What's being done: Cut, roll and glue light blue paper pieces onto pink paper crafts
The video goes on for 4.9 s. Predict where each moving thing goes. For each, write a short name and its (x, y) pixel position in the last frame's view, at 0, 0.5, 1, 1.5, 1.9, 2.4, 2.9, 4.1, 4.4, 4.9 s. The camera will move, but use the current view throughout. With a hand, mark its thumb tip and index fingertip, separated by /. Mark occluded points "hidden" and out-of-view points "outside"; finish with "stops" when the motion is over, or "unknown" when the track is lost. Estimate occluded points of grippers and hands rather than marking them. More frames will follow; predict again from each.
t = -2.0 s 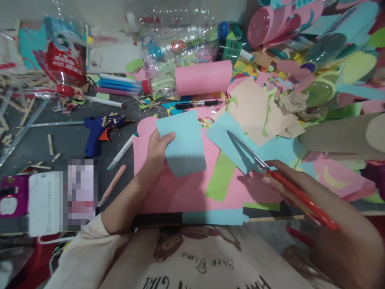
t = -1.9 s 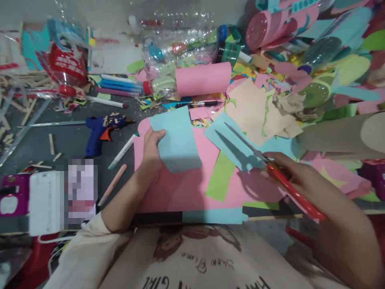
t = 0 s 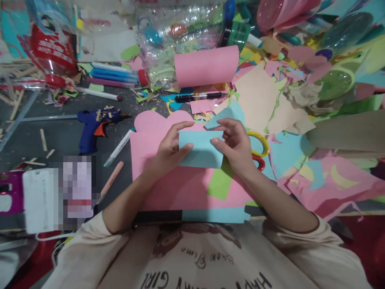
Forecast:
light blue paper piece: (200, 149) (200, 150) (197, 147) (197, 148) (197, 148) (197, 148) (199, 159) (207, 133) stops
left hand: (197, 145)/(193, 128) (196, 142)/(192, 137) (187, 140)/(189, 133) (189, 139)/(190, 135) (188, 138)/(192, 135) (188, 139)/(192, 137) (198, 148)/(200, 149) (188, 138)/(189, 139) (190, 140)/(191, 138) (187, 141)/(193, 130)
right hand: (210, 138)/(218, 126) (206, 139)/(209, 138) (209, 139)/(210, 133) (210, 138)/(210, 133) (210, 139)/(210, 134) (209, 138)/(209, 135) (204, 148)/(204, 150) (222, 130)/(225, 139) stops

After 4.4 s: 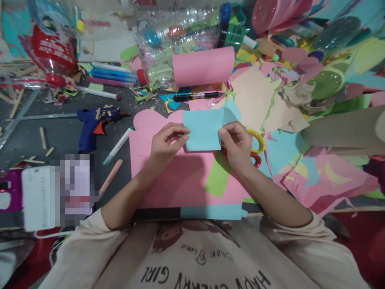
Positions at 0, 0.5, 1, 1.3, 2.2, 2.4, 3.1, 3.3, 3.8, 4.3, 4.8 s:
scissors with red and yellow handles: (254, 148) (254, 148) (254, 148) (254, 148) (254, 148) (254, 148) (254, 148) (254, 148) (254, 148) (228, 147) (224, 145)
light blue paper piece: (203, 131) (203, 130) (204, 131) (206, 128) (205, 127) (206, 125) (203, 132) (203, 133) (210, 138) (186, 135) (178, 135)
left hand: (187, 138)/(189, 136) (185, 139)/(190, 128) (194, 153)/(190, 116) (189, 141)/(191, 132) (194, 151)/(192, 123) (195, 147)/(193, 120) (185, 138)/(185, 112) (182, 134)/(184, 128) (194, 152)/(192, 154) (173, 145)/(179, 130) (170, 143)/(169, 127)
right hand: (219, 129)/(222, 137) (219, 128)/(222, 137) (220, 127)/(222, 136) (223, 126)/(223, 135) (223, 125)/(224, 134) (223, 123)/(224, 133) (210, 136)/(226, 144) (209, 135)/(224, 144) (217, 127)/(222, 141) (242, 149)/(229, 139) (236, 148)/(225, 141)

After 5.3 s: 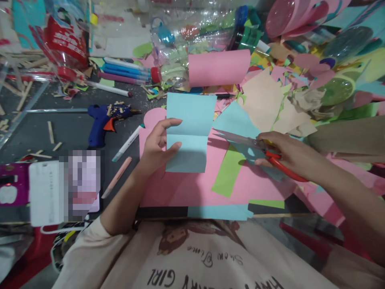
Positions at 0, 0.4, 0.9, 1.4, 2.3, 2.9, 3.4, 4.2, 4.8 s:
scissors with red and yellow handles: (260, 146) (248, 151) (247, 151) (247, 151) (239, 152) (238, 152) (232, 153) stops
light blue paper piece: (189, 133) (194, 137) (195, 137) (195, 136) (201, 139) (201, 139) (203, 140) (203, 138) (203, 135)
left hand: (185, 142)/(180, 123) (190, 150)/(187, 130) (191, 150)/(188, 132) (190, 151)/(189, 131) (192, 152)/(194, 133) (192, 151)/(193, 132) (194, 154)/(197, 137) stops
right hand: (250, 159)/(256, 150) (243, 163)/(243, 150) (241, 163)/(239, 150) (244, 162)/(241, 152) (235, 164)/(234, 153) (235, 162)/(234, 156) (227, 165)/(228, 156) (226, 167)/(226, 158) (226, 165)/(224, 156)

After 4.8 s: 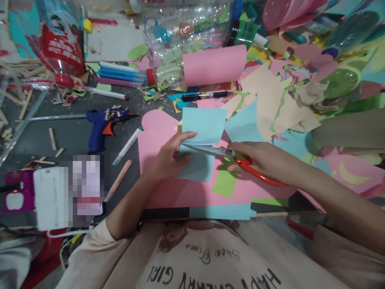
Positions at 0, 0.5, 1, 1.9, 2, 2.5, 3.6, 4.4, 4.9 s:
scissors with red and yellow handles: (231, 154) (231, 145) (232, 140) stops
light blue paper piece: (202, 135) (148, 94) (200, 126) (228, 100) (224, 106) (191, 126) (199, 142) (199, 147) (198, 149)
light blue paper piece: hidden (169, 136) (197, 161) (199, 147) (200, 146) (198, 156) stops
irregular light blue paper offcut: (243, 124) (244, 113) (251, 107) stops
left hand: (195, 155)/(195, 135) (159, 127)/(140, 106) (193, 151)/(195, 134) (191, 148)/(196, 143) (191, 148)/(197, 146) (187, 139)/(186, 129) (188, 144)/(192, 142) (199, 152)/(197, 144) (197, 150)/(195, 146)
right hand: (226, 165)/(225, 155) (231, 149)/(224, 140) (213, 133)/(215, 110) (235, 118)/(233, 101) (232, 120)/(228, 105) (199, 155)/(190, 147) (208, 144)/(202, 141) (201, 148)/(198, 147) (200, 151)/(198, 147)

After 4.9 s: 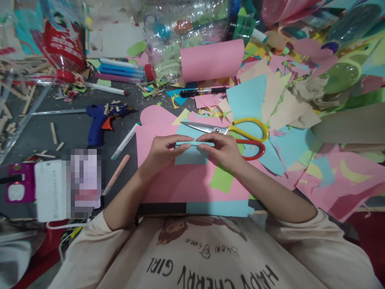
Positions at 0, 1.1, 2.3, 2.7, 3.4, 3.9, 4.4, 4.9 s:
left hand: (193, 145)/(193, 141) (187, 139)/(188, 138) (193, 147)/(195, 143) (192, 144)/(193, 145) (186, 140)/(186, 139) (186, 140)/(186, 140) (194, 145)/(194, 144) (193, 144)/(193, 146)
right hand: (196, 146)/(195, 143) (203, 139)/(201, 140) (197, 143)/(197, 146) (198, 143)/(197, 145) (201, 140)/(201, 142) (201, 140)/(200, 141) (197, 145)/(193, 147) (196, 146)/(193, 146)

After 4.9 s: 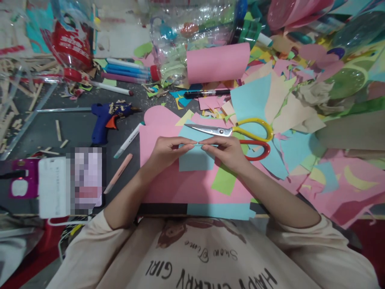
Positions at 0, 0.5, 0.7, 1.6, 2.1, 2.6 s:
right hand: (199, 147)/(196, 147) (200, 147)/(197, 147) (199, 149)/(196, 140) (199, 145)/(201, 150) (201, 146)/(202, 152) (200, 145)/(200, 149)

